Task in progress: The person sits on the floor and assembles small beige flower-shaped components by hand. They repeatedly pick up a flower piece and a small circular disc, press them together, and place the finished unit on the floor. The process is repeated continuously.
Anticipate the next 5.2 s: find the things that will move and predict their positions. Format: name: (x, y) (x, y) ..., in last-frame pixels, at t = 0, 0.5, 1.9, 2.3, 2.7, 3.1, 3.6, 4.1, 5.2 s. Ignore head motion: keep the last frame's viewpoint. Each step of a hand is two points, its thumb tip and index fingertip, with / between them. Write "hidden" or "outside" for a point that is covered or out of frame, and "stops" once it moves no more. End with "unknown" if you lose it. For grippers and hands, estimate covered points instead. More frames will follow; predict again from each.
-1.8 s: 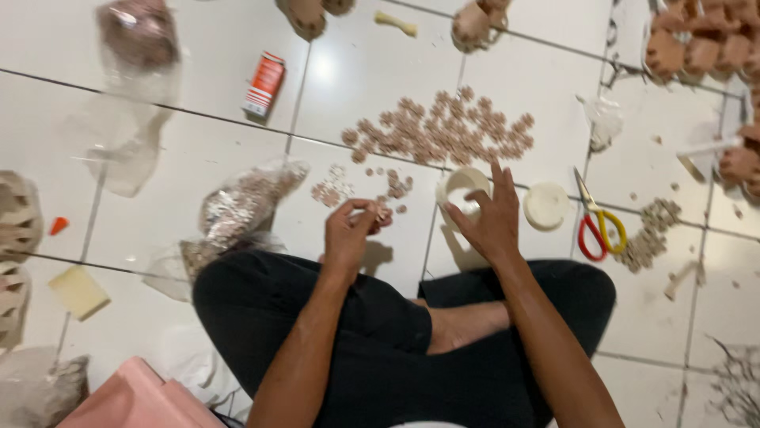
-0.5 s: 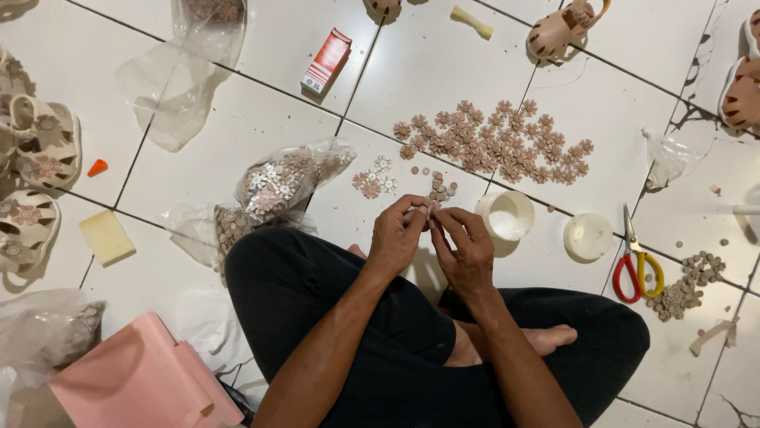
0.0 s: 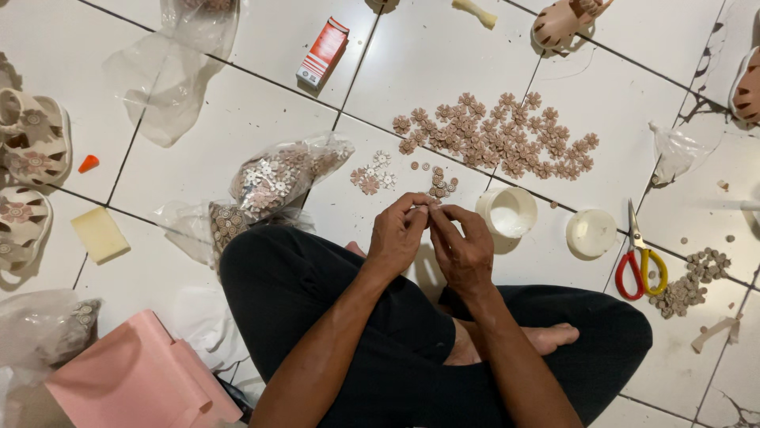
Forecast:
beige flower piece: (429, 203) (426, 201) (428, 213) (426, 218) (428, 215) stops
right hand: (433, 223)/(432, 204) (459, 215)/(472, 195) (442, 220)/(461, 203) (437, 218)/(454, 196) (436, 225)/(452, 203) (437, 217)/(459, 193) (451, 215)/(466, 193) (452, 216)/(465, 192) (438, 219)/(453, 194)

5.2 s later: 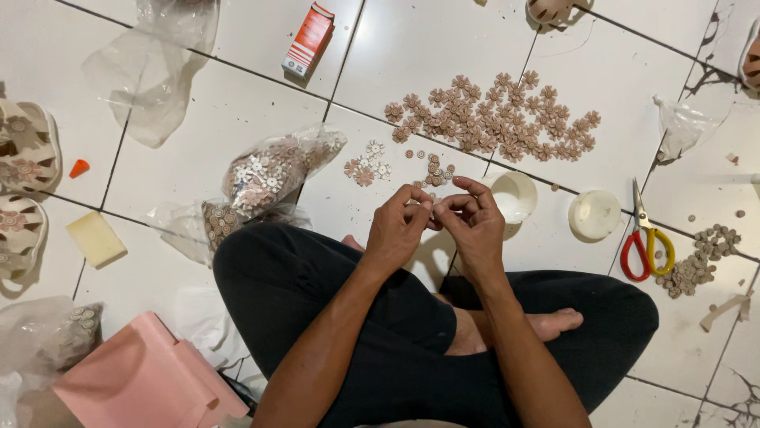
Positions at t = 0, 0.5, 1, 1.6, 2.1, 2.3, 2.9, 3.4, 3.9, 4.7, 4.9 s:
beige flower piece: (432, 208) (431, 211) (436, 211) (436, 217) (459, 187) (482, 126) hidden hidden hidden hidden hidden
left hand: (431, 203)/(431, 203) (429, 204)/(429, 208) (435, 211)/(435, 216) (434, 212)/(433, 222) (435, 214)/(427, 202) (431, 209)/(428, 211) (405, 188)/(400, 185) (352, 169)/(356, 188) (373, 178)/(368, 166) (381, 174)/(378, 173) (384, 184)/(382, 176)
right hand: (438, 207)/(453, 180) (438, 209)/(453, 183) (449, 208)/(463, 182) (441, 214)/(459, 184) (468, 182)/(488, 154) (485, 124)/(496, 94) (512, 180)/(525, 158) (454, 247)/(454, 230) (445, 241)/(450, 218) (453, 253)/(452, 231) (455, 256)/(456, 235)

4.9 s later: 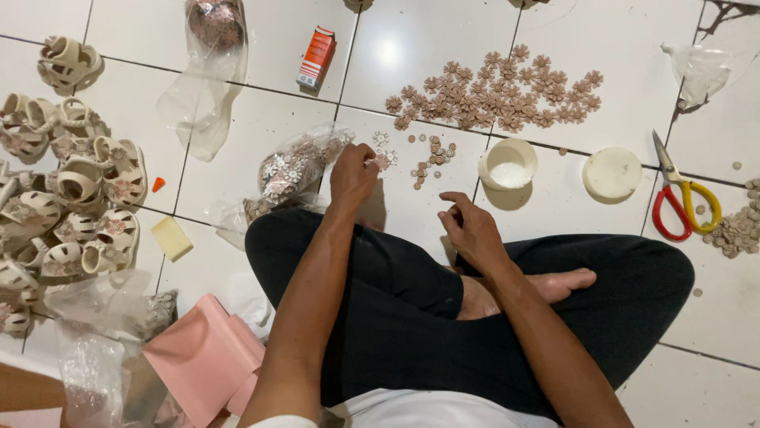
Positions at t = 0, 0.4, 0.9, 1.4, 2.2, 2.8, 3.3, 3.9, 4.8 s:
beige flower piece: (379, 163) (381, 167) (400, 165) (427, 180) (428, 184) (430, 181) (432, 176) (435, 178) (436, 182)
left hand: (375, 160)/(372, 153) (386, 158)/(382, 155) (402, 166)/(397, 164) (422, 173)/(427, 173) (421, 171)/(425, 165) (415, 163)/(423, 167) (413, 162)/(422, 166) (416, 163)/(424, 165) (425, 164)/(432, 171)
right hand: (441, 216)/(443, 197) (446, 216)/(448, 198) (453, 208)/(453, 189) (506, 168)/(523, 144) (490, 166)/(510, 149) (491, 162)/(499, 153) (497, 158)/(514, 169) (435, 187)/(437, 168) (432, 184)/(429, 164)

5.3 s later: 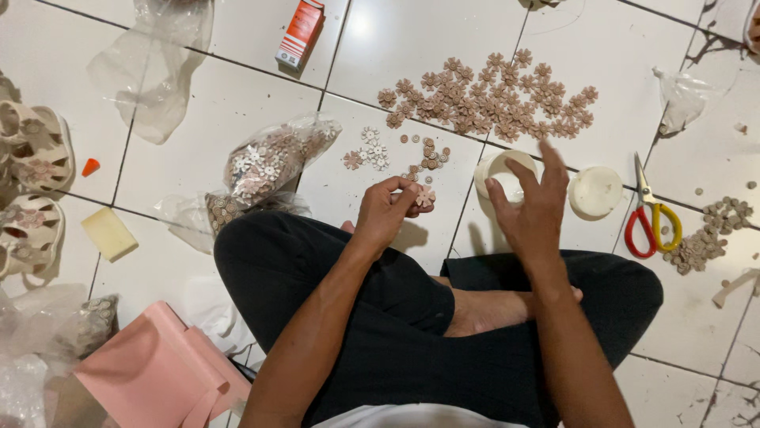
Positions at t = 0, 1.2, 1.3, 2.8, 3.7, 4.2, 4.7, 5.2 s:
beige flower piece: (424, 196) (417, 189) (417, 189) (399, 171) (405, 180) (413, 185) stops
small beige disc: hidden hidden hidden hidden (436, 188) (420, 186) (418, 187) (413, 189)
left hand: (418, 185)/(425, 194) (414, 181)/(420, 188) (416, 182)/(422, 187) (386, 163)/(397, 168) (394, 173)/(402, 177) (407, 176)/(416, 181) stops
right hand: (489, 186)/(509, 166) (432, 211)/(420, 189) (433, 212)/(422, 188) (425, 189)/(421, 160) (439, 185)/(458, 157) (425, 187)/(443, 162) (422, 194)/(440, 168) (416, 192)/(430, 168)

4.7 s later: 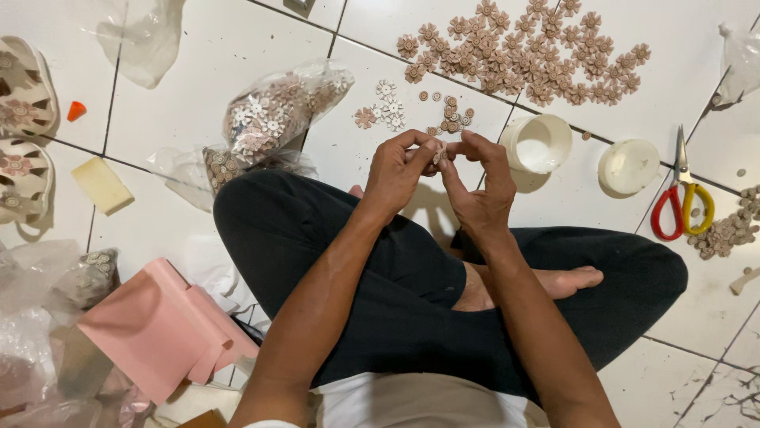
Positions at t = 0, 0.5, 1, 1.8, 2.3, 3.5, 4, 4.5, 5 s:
beige flower piece: (437, 152) (434, 155) (439, 153) (443, 162) (444, 157) (611, 77) hidden hidden hidden
left hand: (434, 142)/(442, 150) (431, 143)/(440, 150) (425, 136)/(439, 150) (443, 158)/(442, 154) (437, 149)/(442, 148) (443, 162)/(443, 155) (443, 132)/(438, 136) (383, 116)/(389, 128) (376, 96)/(381, 114)
right hand: (445, 162)/(469, 134) (438, 159)/(458, 133) (463, 154)/(488, 127) (463, 150)/(473, 129) (455, 156)/(472, 129) (609, 62)/(637, 42) (627, 67)/(663, 39) (488, 141)/(494, 125) (380, 112)/(394, 70)

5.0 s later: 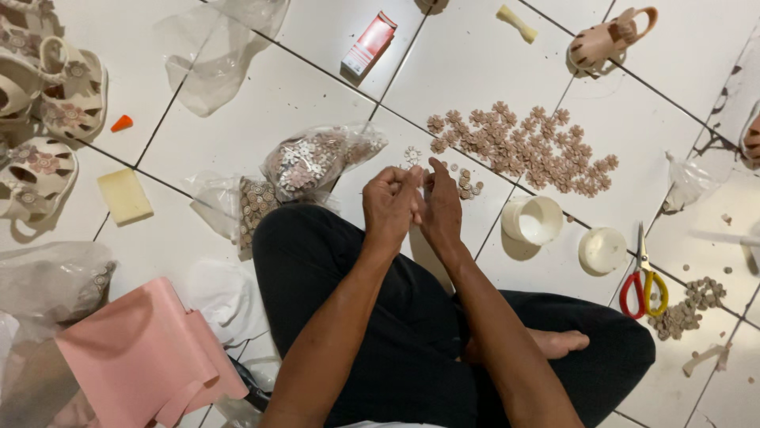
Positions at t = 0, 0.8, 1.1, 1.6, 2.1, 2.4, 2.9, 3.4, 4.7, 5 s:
beige flower piece: hidden (465, 235) (462, 224) (452, 220) (459, 210) (466, 213) (466, 214) (469, 214) (449, 199) (449, 201)
left hand: (419, 172)/(419, 186) (471, 231)/(469, 230) (459, 216)/(461, 214) (449, 209)/(450, 207) (454, 204)/(459, 203) (463, 207)/(467, 210) (461, 205)/(465, 210) (462, 206)/(467, 212) (438, 192)/(448, 195) (439, 194)/(449, 198)
right hand: (413, 184)/(431, 152) (494, 242)/(503, 219) (527, 237)/(548, 222) (522, 234)/(538, 230) (533, 243)/(538, 240) (474, 217)/(489, 195) (469, 227)/(479, 212) (469, 226)/(474, 213) (437, 225)/(443, 219) (444, 226)/(452, 205)

